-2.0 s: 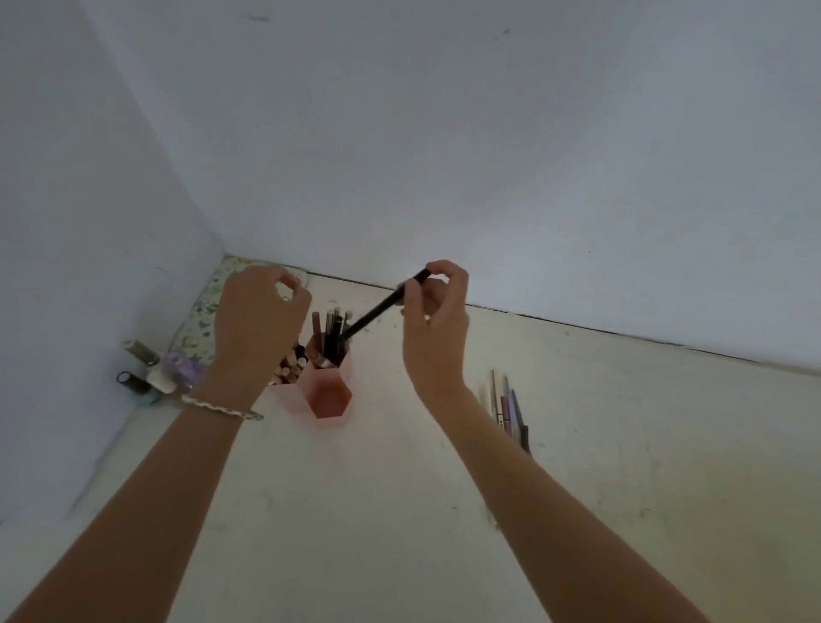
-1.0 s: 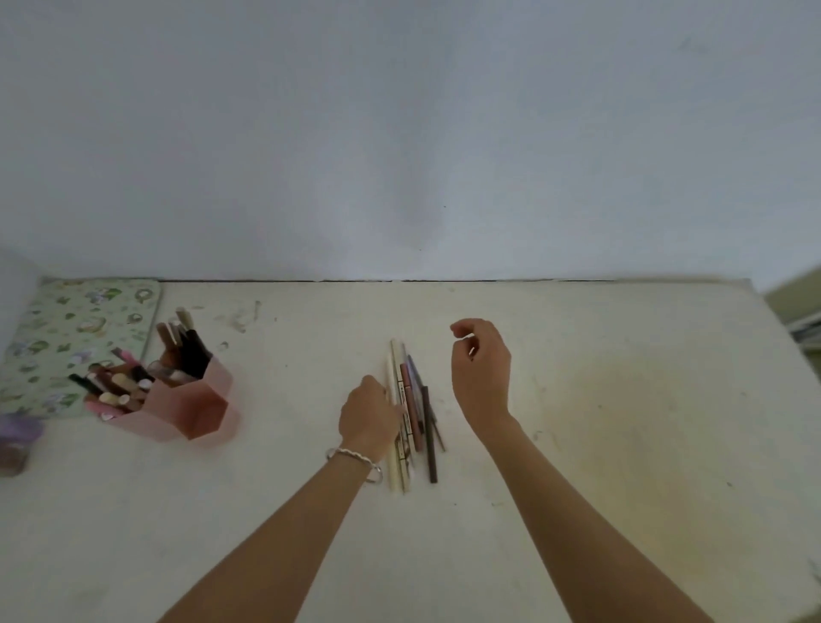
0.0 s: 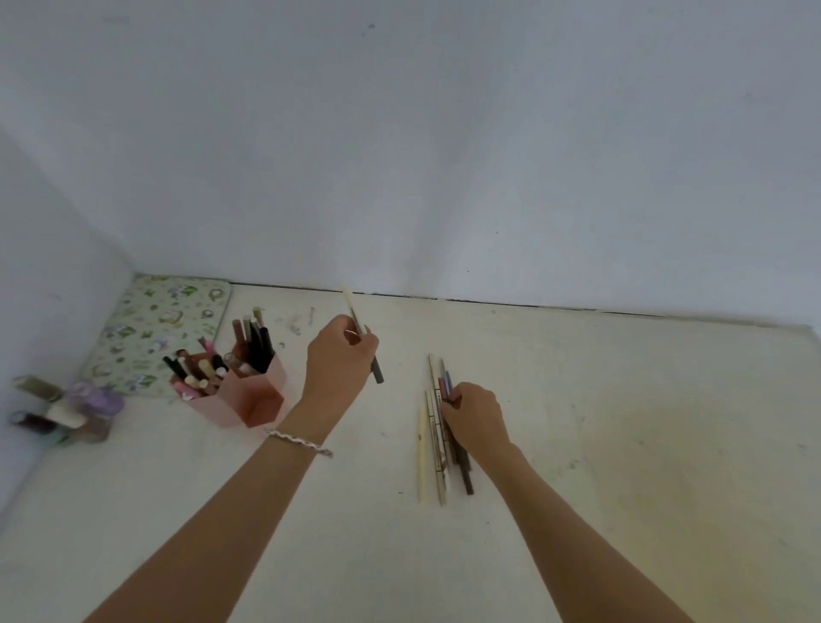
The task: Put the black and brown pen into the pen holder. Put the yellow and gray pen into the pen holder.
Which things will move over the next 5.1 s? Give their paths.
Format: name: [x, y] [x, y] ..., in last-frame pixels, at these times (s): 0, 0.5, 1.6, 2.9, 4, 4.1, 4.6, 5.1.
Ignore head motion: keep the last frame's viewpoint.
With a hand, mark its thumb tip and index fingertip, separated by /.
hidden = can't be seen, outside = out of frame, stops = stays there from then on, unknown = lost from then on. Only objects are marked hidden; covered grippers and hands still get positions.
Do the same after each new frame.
white pen with dark cap: [364, 338] [211, 295] hidden hidden hidden hidden hidden hidden
dark brown pen: [462, 452] [333, 305] hidden hidden hidden hidden hidden hidden
pale yellow pen: [421, 453] [421, 453] [421, 453] [216, 306] [246, 352] stops
thin gray pen: [470, 441] [470, 441] [470, 441] [420, 341] hidden hidden hidden hidden
beige pen with gold bands: [436, 456] [436, 456] [436, 456] [436, 456] [436, 456] [436, 456] [418, 390] [212, 261]
lavender pen: [448, 384] [448, 384] [448, 384] [448, 384] [448, 384] [448, 384] [448, 384] [442, 291]
left hand: [368, 336]/[367, 338] [219, 295]/[189, 253] [407, 376]/[408, 364] [205, 279]/[205, 247] [367, 356]/[376, 344] [408, 393]/[410, 380] [417, 370]/[417, 331] [213, 249]/[181, 191]
right hand: [447, 402]/[452, 411] [388, 266]/[380, 255] [465, 330]/[452, 310] [427, 319]/[436, 290] [430, 338]/[425, 305] [468, 347]/[463, 318] [500, 370]/[502, 352] [450, 303]/[467, 259]

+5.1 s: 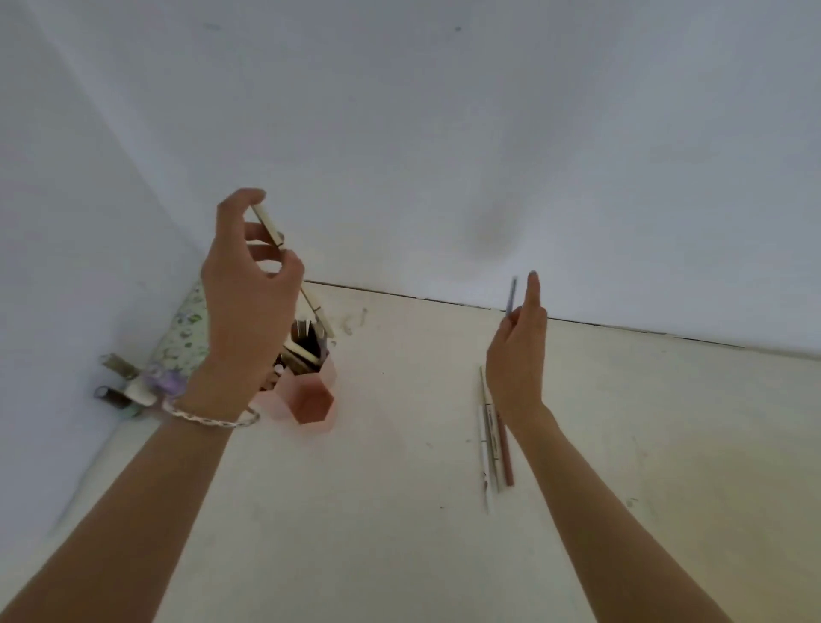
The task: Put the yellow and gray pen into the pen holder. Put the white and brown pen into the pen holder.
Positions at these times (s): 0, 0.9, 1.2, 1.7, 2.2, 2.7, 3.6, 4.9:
lavender pen: [509, 308] [311, 332] hidden hidden hidden hidden hidden hidden
slim white pen: [484, 460] [484, 460] [488, 469] [495, 486] [469, 374] [313, 257] hidden hidden
reddish brown pen: [504, 448] [504, 448] [504, 448] [504, 448] [537, 439] [485, 326] [313, 338] hidden
slim gold pen: [486, 405] [486, 405] [486, 405] [486, 405] [486, 405] [486, 405] [486, 405] [404, 321]
cream pen with dark lettering: [494, 447] [494, 447] [494, 447] [494, 447] [494, 447] [494, 447] [494, 447] [483, 395]
left hand: [288, 251]/[265, 195] [250, 270]/[260, 248] [365, 308]/[375, 291] [492, 432]/[484, 410] [465, 347]/[460, 315] [299, 224]/[289, 189] [229, 291]/[235, 260] [408, 308]/[411, 291]
right hand: [513, 320]/[535, 275] [323, 347]/[319, 320] [423, 339]/[419, 301] [569, 390]/[562, 362] [551, 398]/[553, 384] [493, 306]/[495, 275] [314, 334]/[309, 323] [490, 371]/[491, 330]

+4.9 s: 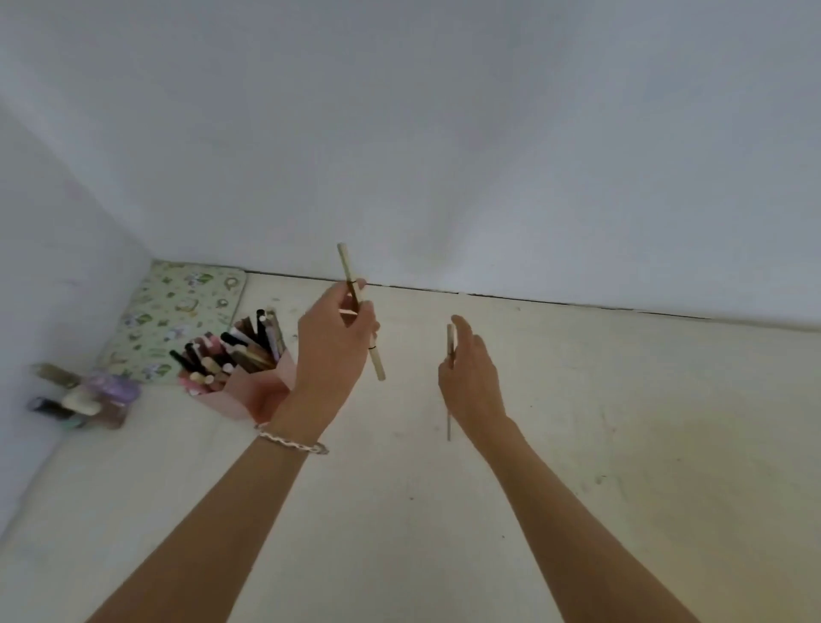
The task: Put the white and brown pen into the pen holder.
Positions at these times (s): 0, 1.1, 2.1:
pink hexagonal pen holder: [246, 394] [246, 394] [265, 305]
cream pen with dark lettering: [450, 382] [273, 275] hidden
left hand: [364, 297]/[367, 279] [186, 258]/[166, 231] [244, 297]/[241, 272]
right hand: [457, 357]/[458, 315] [297, 266]/[315, 216] [276, 338]/[298, 322]

